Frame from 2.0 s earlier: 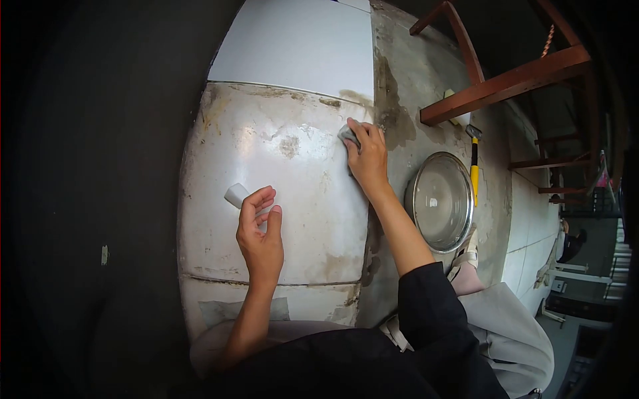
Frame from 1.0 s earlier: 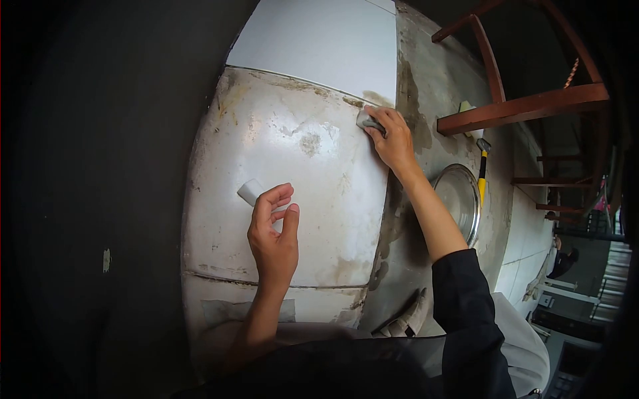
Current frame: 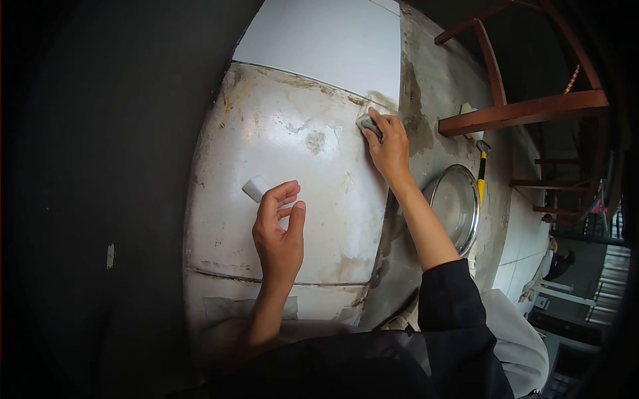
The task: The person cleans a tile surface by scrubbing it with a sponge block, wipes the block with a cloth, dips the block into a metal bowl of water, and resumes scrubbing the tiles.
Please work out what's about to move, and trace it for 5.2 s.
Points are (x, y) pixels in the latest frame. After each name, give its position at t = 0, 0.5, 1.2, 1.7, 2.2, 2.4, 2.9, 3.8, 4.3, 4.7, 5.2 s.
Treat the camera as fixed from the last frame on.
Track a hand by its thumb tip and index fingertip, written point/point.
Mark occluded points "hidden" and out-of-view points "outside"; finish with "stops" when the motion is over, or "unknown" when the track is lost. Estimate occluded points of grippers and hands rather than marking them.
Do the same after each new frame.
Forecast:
gray cloth: (367, 125) (372, 112) (368, 119) (370, 102) (365, 120) (367, 102) (363, 116) (365, 100) (365, 106) (363, 110) (361, 112)
right hand: (366, 131)/(371, 111) (373, 118)/(375, 99) (369, 123)/(370, 103) (368, 110)/(370, 91) (367, 122)/(368, 103) (368, 109)/(370, 91) (365, 119)/(366, 99) (366, 110)/(366, 90) (364, 114)/(365, 94) stops

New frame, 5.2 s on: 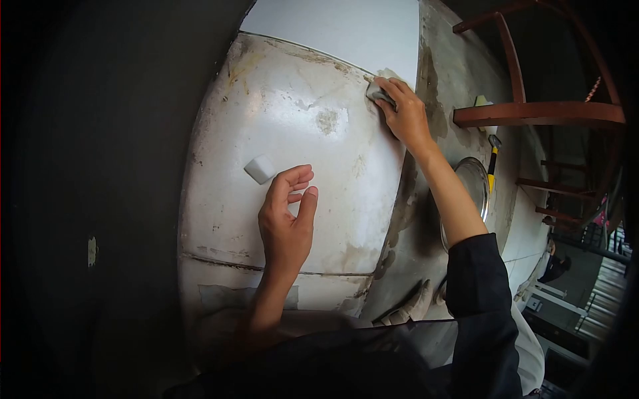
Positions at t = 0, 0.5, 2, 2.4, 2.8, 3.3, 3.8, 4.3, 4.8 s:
gray cloth: (377, 93) (376, 82) (369, 78) (367, 79) (383, 92) (381, 86) (387, 88) (383, 87) (371, 89)
right hand: (379, 97)/(379, 75) (373, 93)/(376, 72) (369, 91)/(369, 70) (367, 91)/(368, 70) (385, 96)/(387, 77) (385, 95)/(386, 76) (387, 95)/(388, 76) (383, 93)/(382, 73) (374, 94)/(372, 73)

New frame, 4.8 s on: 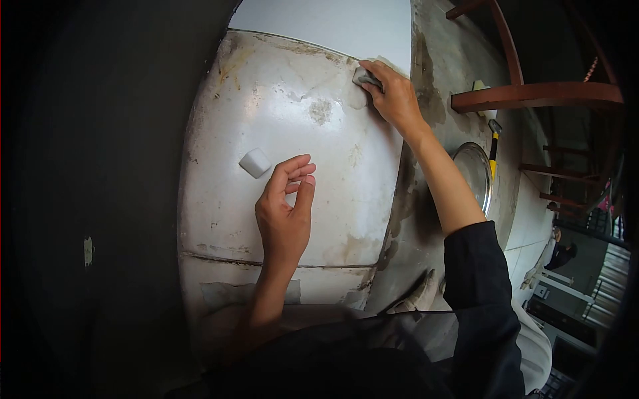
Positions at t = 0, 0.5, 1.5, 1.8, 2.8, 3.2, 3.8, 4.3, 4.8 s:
gray cloth: (363, 77) (364, 67) (387, 82) (396, 83) (371, 130) (359, 125) (358, 159) (366, 139) (377, 116)
right hand: (367, 81)/(364, 61) (366, 76)/(364, 57) (390, 89)/(389, 70) (394, 88)/(396, 70) (374, 136)/(378, 112) (360, 136)/(364, 111) (362, 167)/(361, 141) (369, 147)/(372, 123) (378, 128)/(381, 105)

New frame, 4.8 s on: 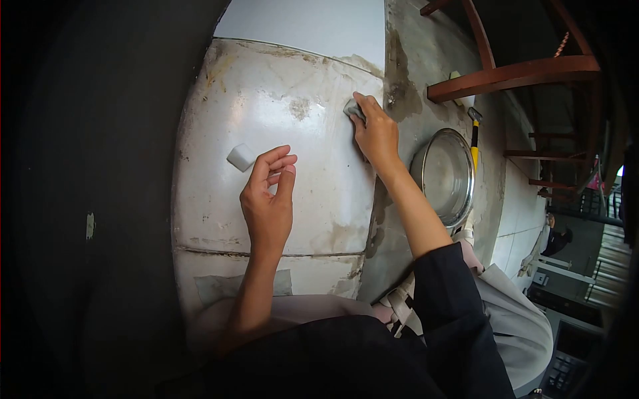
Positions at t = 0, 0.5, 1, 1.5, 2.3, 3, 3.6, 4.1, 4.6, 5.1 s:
gray cloth: (352, 109) (363, 94) (352, 89) (347, 107) (348, 96) (346, 141) (339, 92) (334, 65) (339, 83) (358, 127)
right hand: (354, 120)/(356, 98) (363, 104)/(366, 83) (352, 102)/(353, 81) (350, 120)/(348, 98) (350, 109)/(350, 87) (349, 145)/(348, 122) (340, 98)/(340, 75) (334, 74)/(334, 55) (340, 93)/(343, 72) (354, 133)/(365, 111)

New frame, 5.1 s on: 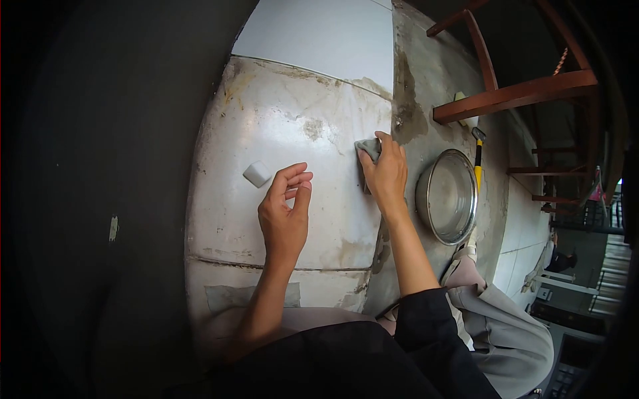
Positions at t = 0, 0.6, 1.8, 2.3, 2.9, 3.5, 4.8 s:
gray cloth: (367, 149) (363, 149) (372, 102) (365, 106) (349, 145) (346, 164) (346, 188)
right hand: (364, 154)/(375, 133) (359, 152)/(370, 138) (364, 113)/(378, 104) (359, 116)/(373, 104) (346, 152)/(357, 136) (343, 168)/(353, 150) (347, 190)/(356, 172)

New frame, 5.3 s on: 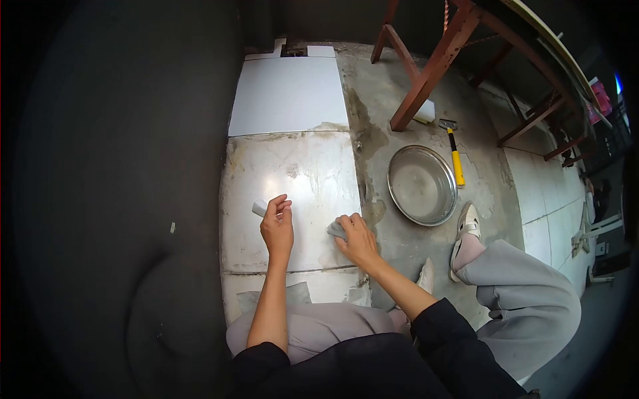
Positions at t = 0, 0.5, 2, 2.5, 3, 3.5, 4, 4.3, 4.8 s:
gray cloth: (336, 229) (422, 212) (398, 244) (395, 244) (403, 236) (400, 241) (397, 241) (388, 245) (388, 251)
white sponge block: hidden (415, 192) (396, 225) (387, 226) (388, 225) (384, 228) (377, 230) (359, 234) (372, 242)
left hand: (286, 208)/(285, 198) (305, 231)/(304, 220) (393, 245)/(381, 229) (386, 243)/(375, 235) (385, 244)/(375, 229) (382, 244)/(376, 239) (377, 237)/(368, 226) (350, 238)/(353, 233) (375, 250)/(364, 233)
right hand: (338, 235)/(341, 220) (421, 192)/(420, 189) (412, 227)/(409, 224) (404, 232)/(399, 222) (398, 241)/(399, 214) (392, 245)/(398, 225) (392, 242)/(391, 225) (396, 232)/(393, 225) (389, 236)/(381, 227)

